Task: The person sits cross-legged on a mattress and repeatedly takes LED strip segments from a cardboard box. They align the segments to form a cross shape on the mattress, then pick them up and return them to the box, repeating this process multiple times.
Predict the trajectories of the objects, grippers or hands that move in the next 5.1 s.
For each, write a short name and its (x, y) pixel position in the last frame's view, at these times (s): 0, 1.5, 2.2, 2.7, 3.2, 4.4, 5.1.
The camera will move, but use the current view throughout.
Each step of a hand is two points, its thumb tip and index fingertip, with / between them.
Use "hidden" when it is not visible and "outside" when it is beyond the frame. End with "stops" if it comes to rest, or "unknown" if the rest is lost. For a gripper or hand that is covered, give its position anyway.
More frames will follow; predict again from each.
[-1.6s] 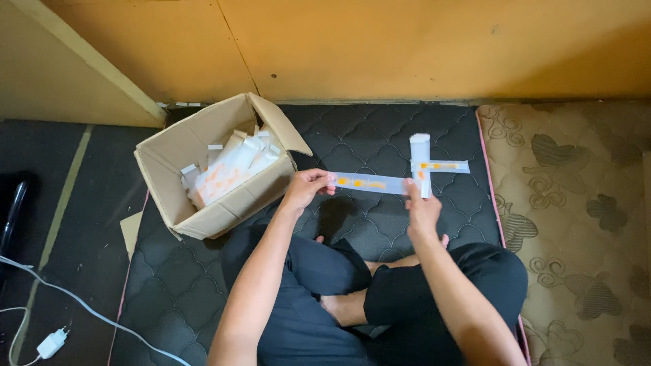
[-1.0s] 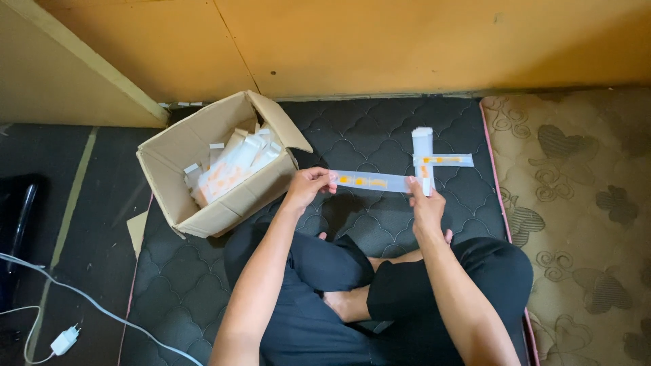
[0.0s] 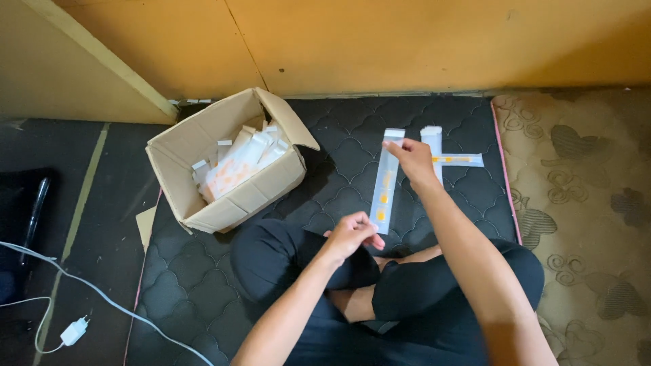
left hand: (376, 228)/(373, 231) (382, 234)/(377, 237) (384, 235)/(380, 238) (384, 234)/(381, 236) (339, 190)/(343, 191) (337, 180)/(339, 172) (341, 183)/(345, 171)
right hand: (384, 145)/(389, 151) (378, 151)/(384, 160) (378, 152)/(384, 160) (379, 151)/(384, 158) (417, 150)/(422, 158) (432, 186)/(429, 179) (429, 197)/(432, 173)

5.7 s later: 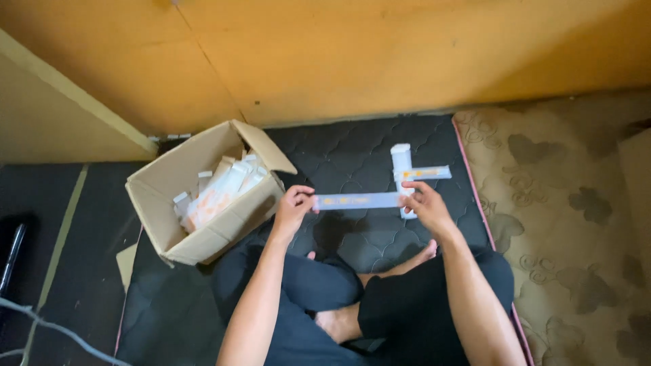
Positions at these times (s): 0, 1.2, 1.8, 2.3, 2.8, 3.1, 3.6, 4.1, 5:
clear plastic sleeve with orange print: (361, 200) (360, 202) (362, 201) (367, 210) (362, 206) (366, 208) (366, 206) (366, 206) (371, 209)
left hand: (317, 200)/(313, 191) (316, 203)/(320, 198) (315, 206)/(315, 192) (324, 207)/(326, 201) (319, 207)/(322, 200) (321, 207)/(323, 201) (320, 206)/(321, 195) (314, 213)/(326, 198) (321, 211)/(324, 208)
right hand: (402, 201)/(402, 185) (402, 203)/(398, 195) (403, 203)/(402, 193) (340, 208)/(338, 216) (388, 201)/(390, 211) (395, 200)/(398, 208) (401, 199)/(400, 197) (403, 215)/(401, 195) (409, 209)/(411, 214)

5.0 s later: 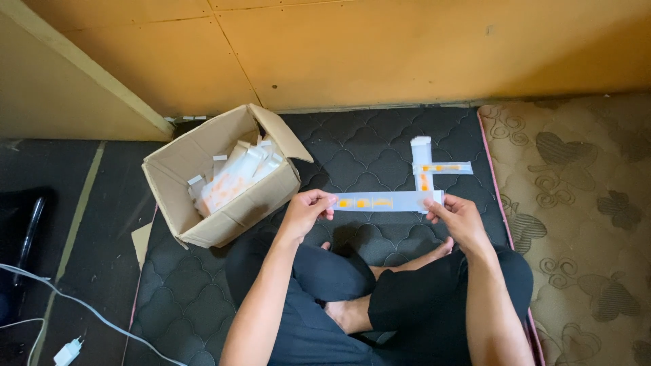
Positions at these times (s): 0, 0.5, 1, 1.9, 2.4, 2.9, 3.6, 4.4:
clear plastic sleeve with orange print: (387, 201) (383, 195) (393, 212) (384, 206) (380, 208) (385, 207) (404, 194) (416, 181)
narrow packet with orange print: (447, 168) (447, 168) (447, 168) (447, 168) (447, 168) (447, 168) (447, 168) (442, 155)
left hand: (334, 201)/(337, 198) (331, 199)/(333, 195) (334, 213)/(339, 206) (377, 259)/(374, 265) (381, 259)/(380, 267) (387, 258)/(387, 265) (402, 189)/(406, 168) (417, 176)/(419, 154)
right hand: (426, 203)/(428, 209) (427, 199)/(418, 205) (371, 203)/(364, 217) (387, 160)/(388, 170) (378, 163)/(380, 173) (380, 163)/(385, 174) (413, 152)/(414, 162) (454, 165)/(453, 158)

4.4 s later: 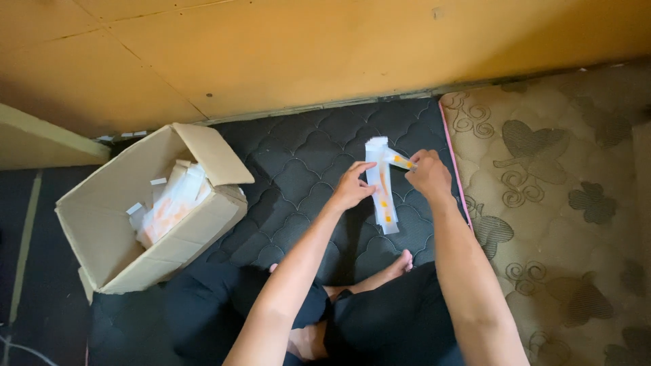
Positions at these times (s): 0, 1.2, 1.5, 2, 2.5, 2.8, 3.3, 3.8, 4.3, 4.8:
narrow packet with orange print: (403, 162) (393, 183) (412, 187) stops
clear plastic sleeve with orange print: hidden hidden hidden hidden hidden (191, 232) (169, 244) (296, 228) (331, 238) (329, 245)
left hand: (376, 189)/(376, 164) (368, 185)/(362, 153) (261, 201)/(265, 195) (184, 234)/(183, 224) (184, 225)/(190, 222) (179, 238)/(182, 231) (144, 259)/(146, 260) (253, 236)/(250, 232) (273, 241)/(276, 236) (271, 246)/(278, 239)
right hand: (415, 173)/(414, 165) (391, 186)/(397, 164) (282, 191)/(281, 178) (214, 221)/(201, 205) (210, 225)/(210, 217) (194, 229)/(196, 223) (203, 229)/(208, 220) (336, 224)/(343, 211) (378, 234)/(381, 233) (377, 241)/(378, 237)

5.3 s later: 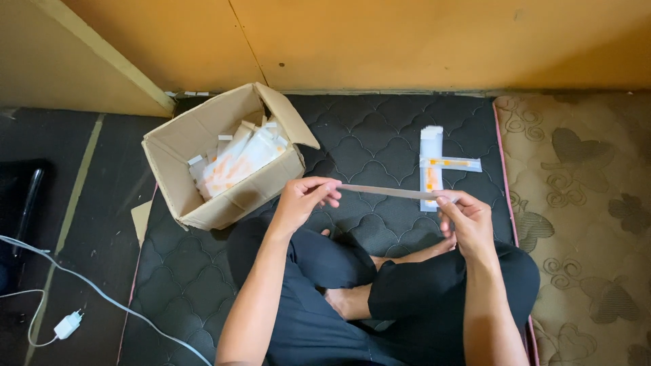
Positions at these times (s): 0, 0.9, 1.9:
clear plastic sleeve with orange print: (390, 191) (388, 196) (408, 207)
left hand: (332, 187)/(339, 182) (329, 196)/(334, 196) (345, 205)/(350, 206)
right hand: (439, 200)/(436, 193) (436, 205)/(443, 196) (352, 197)/(347, 220)

